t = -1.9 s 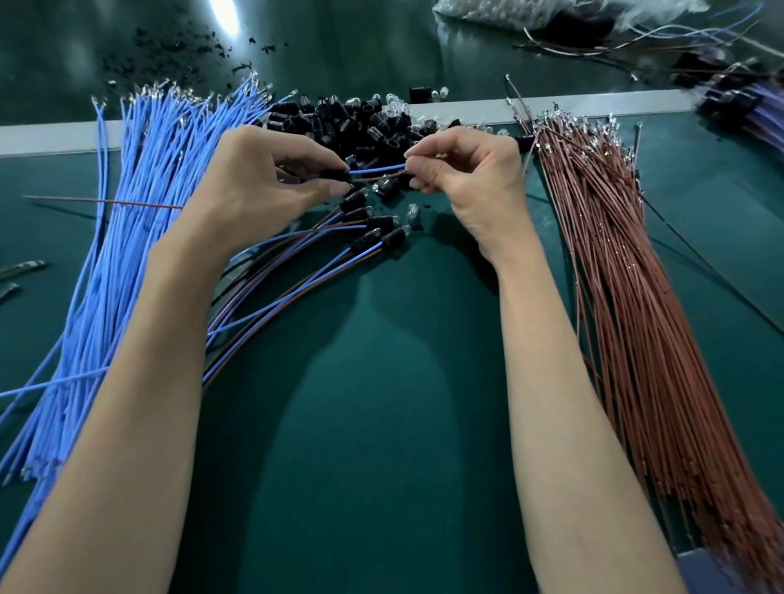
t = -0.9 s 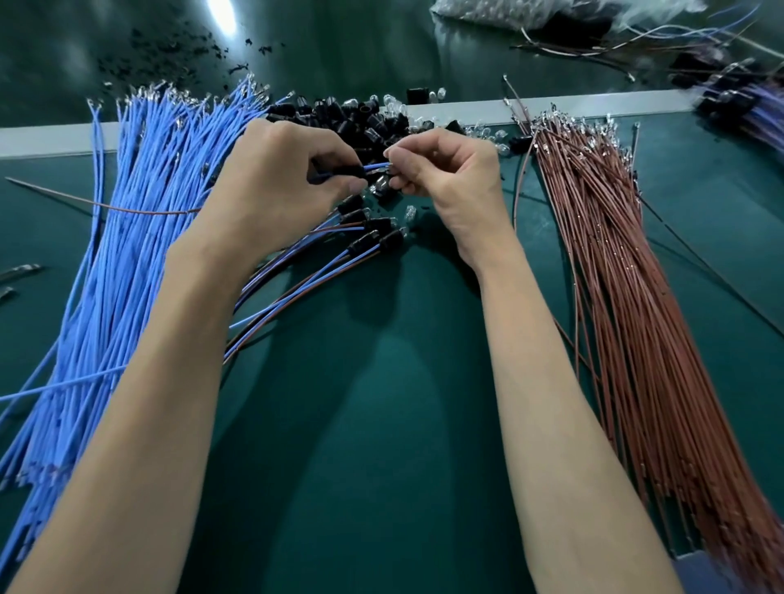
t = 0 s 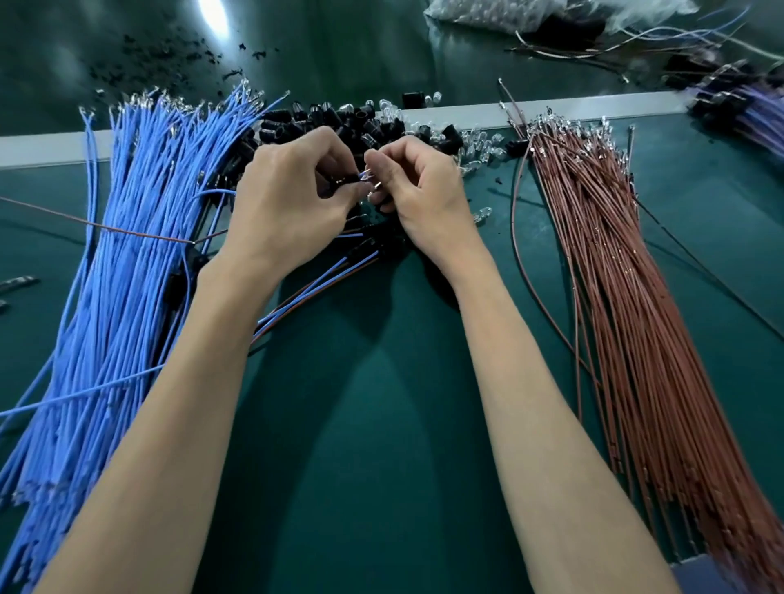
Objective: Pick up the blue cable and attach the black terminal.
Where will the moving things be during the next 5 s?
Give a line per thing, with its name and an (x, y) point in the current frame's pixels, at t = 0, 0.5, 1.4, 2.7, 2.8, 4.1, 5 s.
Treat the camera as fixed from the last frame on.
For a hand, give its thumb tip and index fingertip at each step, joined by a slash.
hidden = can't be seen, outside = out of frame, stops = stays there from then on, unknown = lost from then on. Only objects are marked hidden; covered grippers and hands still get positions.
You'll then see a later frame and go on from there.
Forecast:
blue cable: (218, 192) (217, 201) (222, 212) (354, 190) (354, 189) (354, 180) (354, 178)
small clear bulb: hidden hidden (368, 166) (368, 185) (367, 185) (366, 173) (365, 173)
left hand: (370, 182)/(355, 174) (367, 180)/(363, 182) (364, 179)/(364, 177) (365, 191)/(364, 182) (363, 192)/(362, 181) (361, 184)/(359, 187) (363, 183)/(362, 190)
right hand: (368, 157)/(373, 171) (420, 135)/(425, 139) (376, 165)/(370, 151) (366, 198)/(361, 172) (367, 198)/(359, 174) (376, 192)/(371, 167) (369, 196)/(370, 173)

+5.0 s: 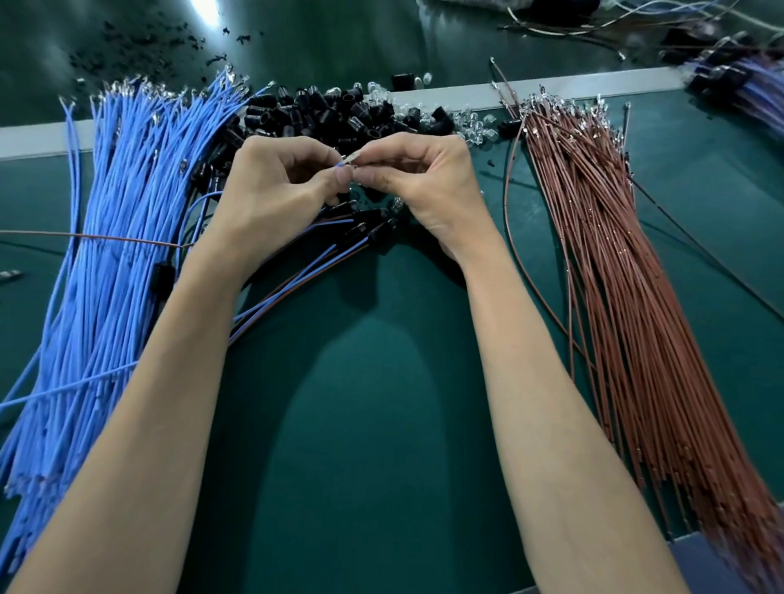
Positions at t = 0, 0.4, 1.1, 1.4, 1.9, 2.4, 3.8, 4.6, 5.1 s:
brown cable: (165, 244) (167, 244) (163, 245) (163, 244) (169, 245) (171, 246) (156, 255) (133, 259) (126, 264)
black terminal: hidden hidden hidden hidden hidden hidden (316, 176) (310, 187) (309, 192)
small clear bulb: (352, 157) (351, 158) (351, 157) (352, 157) (355, 150) (359, 154) (348, 138) (349, 150) (348, 154)
left hand: (350, 167)/(349, 175) (349, 170)/(350, 179) (349, 165)/(352, 175) (351, 166)/(352, 175) (352, 157)/(354, 165) (359, 165)/(358, 170) (350, 129)/(341, 146) (344, 150)/(340, 159) (343, 161)/(343, 173)
right hand: (357, 181)/(358, 157) (356, 185)/(358, 157) (357, 175)/(359, 155) (359, 178)/(358, 160) (362, 171)/(360, 149) (360, 175)/(364, 155) (358, 160)/(359, 133) (348, 172)/(355, 138) (350, 176)/(352, 145)

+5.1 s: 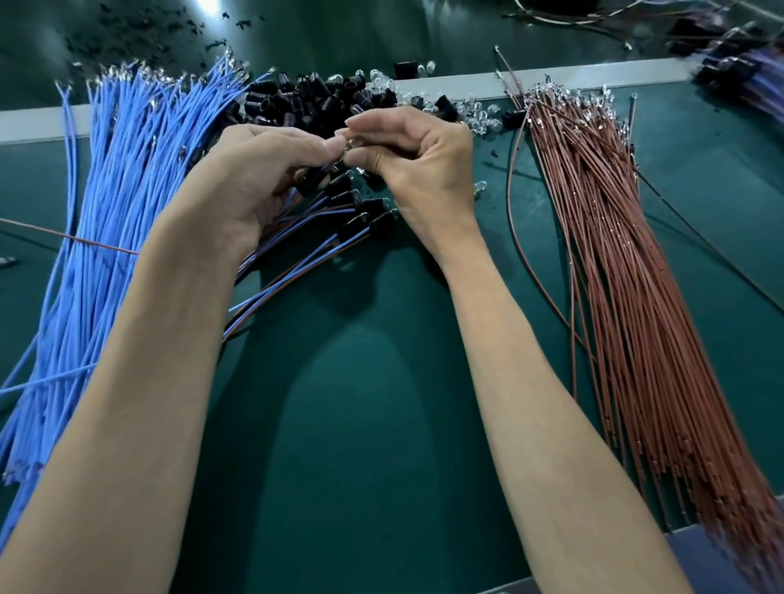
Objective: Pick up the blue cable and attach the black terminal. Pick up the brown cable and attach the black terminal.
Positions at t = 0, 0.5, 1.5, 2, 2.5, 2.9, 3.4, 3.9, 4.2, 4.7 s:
blue cable: hidden hidden hidden hidden hidden hidden (339, 169) (309, 191) stops
brown cable: (125, 251) (103, 254) (128, 241) (129, 243) (118, 243) (112, 247) (105, 255) (113, 251) stops
black terminal: (310, 180) (305, 188) (358, 149) (354, 153) (354, 165) (359, 169) (361, 167) (373, 188) stops
small clear bulb: (350, 142) (342, 147) (374, 131) (369, 147) hidden hidden hidden (392, 185) stops
left hand: (345, 149)/(345, 160) (340, 153)/(333, 162) (348, 147)/(344, 175) (351, 140)/(348, 178) (351, 156)/(333, 199) (342, 158)/(332, 200) (345, 159)/(333, 203) (314, 141)/(311, 144) (306, 152)/(296, 135) (299, 184)/(282, 157)
right hand: (352, 164)/(354, 133) (341, 169)/(342, 113) (377, 149)/(381, 122) (363, 172)/(366, 127) (335, 188)/(333, 158) (342, 183)/(344, 174) (342, 182)/(347, 171) (424, 174)/(436, 173) (495, 238)/(526, 231) (519, 231)/(503, 250)

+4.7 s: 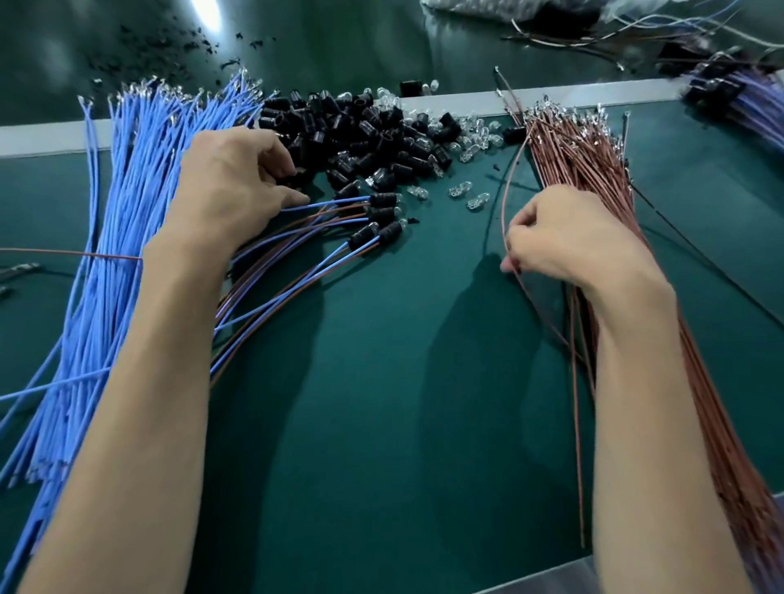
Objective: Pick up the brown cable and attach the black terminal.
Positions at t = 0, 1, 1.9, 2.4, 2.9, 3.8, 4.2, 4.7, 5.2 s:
brown cable: (508, 255) (388, 59) (413, 118) (427, 115) (435, 122) (429, 119) (434, 118) (444, 122) (443, 125)
black terminal: hidden (373, 175) (334, 169) (346, 151) (359, 155) (348, 157) (345, 160) (358, 158) (364, 154)
left hand: (309, 197)/(292, 170) (369, 183)/(386, 184) (346, 180)/(351, 160) (340, 150)/(336, 141) (354, 152)/(354, 149) (359, 162)/(349, 145) (358, 168)/(349, 150) (368, 166)/(360, 146) (374, 159)/(366, 144)
right hand: (519, 242)/(504, 260) (359, 77)/(341, 94) (355, 159)/(355, 143) (366, 146)/(376, 134) (367, 145)/(375, 140) (394, 118)/(388, 130) (409, 116)/(403, 131) (388, 132)/(388, 146) (387, 130)/(389, 142)

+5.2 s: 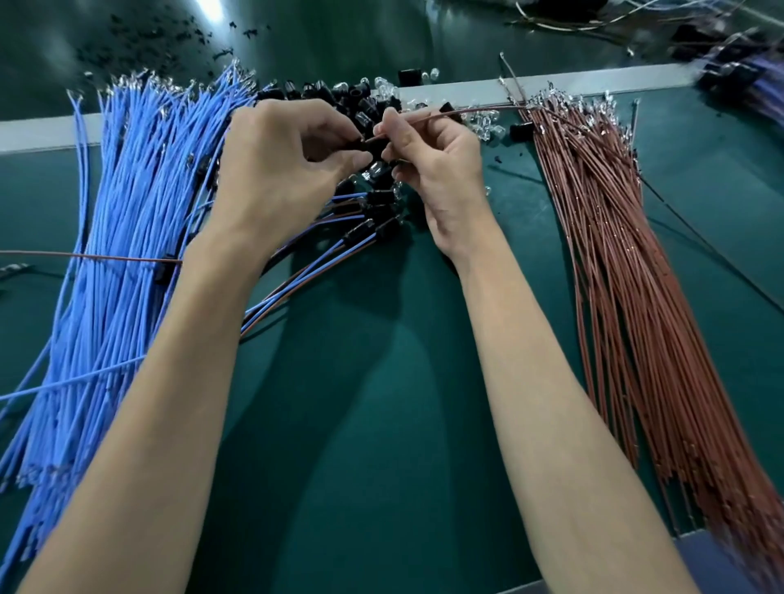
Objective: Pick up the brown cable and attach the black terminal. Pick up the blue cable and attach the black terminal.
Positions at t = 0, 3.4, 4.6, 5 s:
brown cable: (441, 114) (383, 163) (365, 129) (370, 127)
black terminal: (360, 146) (338, 174) (340, 145) (345, 149)
left hand: (371, 152)/(363, 136) (360, 172)/(354, 163) (347, 151)/(348, 121) (352, 157)/(354, 130)
right hand: (384, 120)/(387, 133) (441, 83)/(457, 56) (385, 116)/(388, 134) (381, 118)/(382, 123)

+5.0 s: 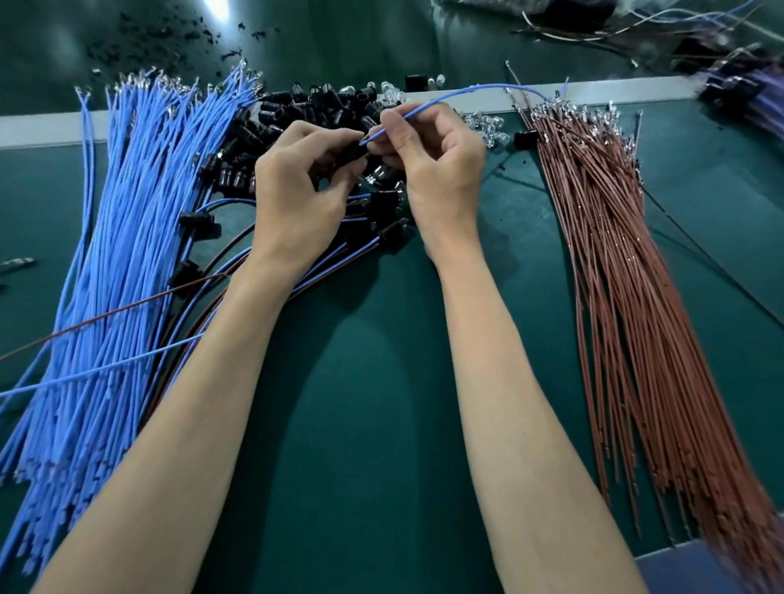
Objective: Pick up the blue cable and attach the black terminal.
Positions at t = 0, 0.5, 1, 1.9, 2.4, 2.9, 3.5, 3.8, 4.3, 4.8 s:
brown cable: (376, 131) (370, 141) (375, 144) (385, 149) (390, 148) (386, 146) hidden hidden hidden hidden
black terminal: (350, 152) (355, 154) (358, 158) (369, 154) (368, 156) (366, 148) (373, 153) stops
blue cable: (451, 93) (451, 101) (449, 93) (459, 101) (459, 97) (460, 104) (463, 108) stops
left hand: (357, 160)/(360, 133) (364, 165)/(365, 135) (365, 170)/(362, 141) (364, 159)/(368, 139) (372, 166)/(367, 155) (358, 146)/(369, 143) (379, 163)/(366, 150) (380, 165)/(367, 152) (379, 170)/(369, 160) (374, 166)/(365, 151)
right hand: (387, 123)/(388, 127) (377, 133)/(381, 145) (374, 131)/(378, 143) (392, 128)/(398, 132) (399, 119)/(404, 127) (391, 130)/(398, 131) (382, 137)/(391, 145) (383, 137)/(391, 142) (375, 150)/(383, 150) (381, 152)/(387, 154)

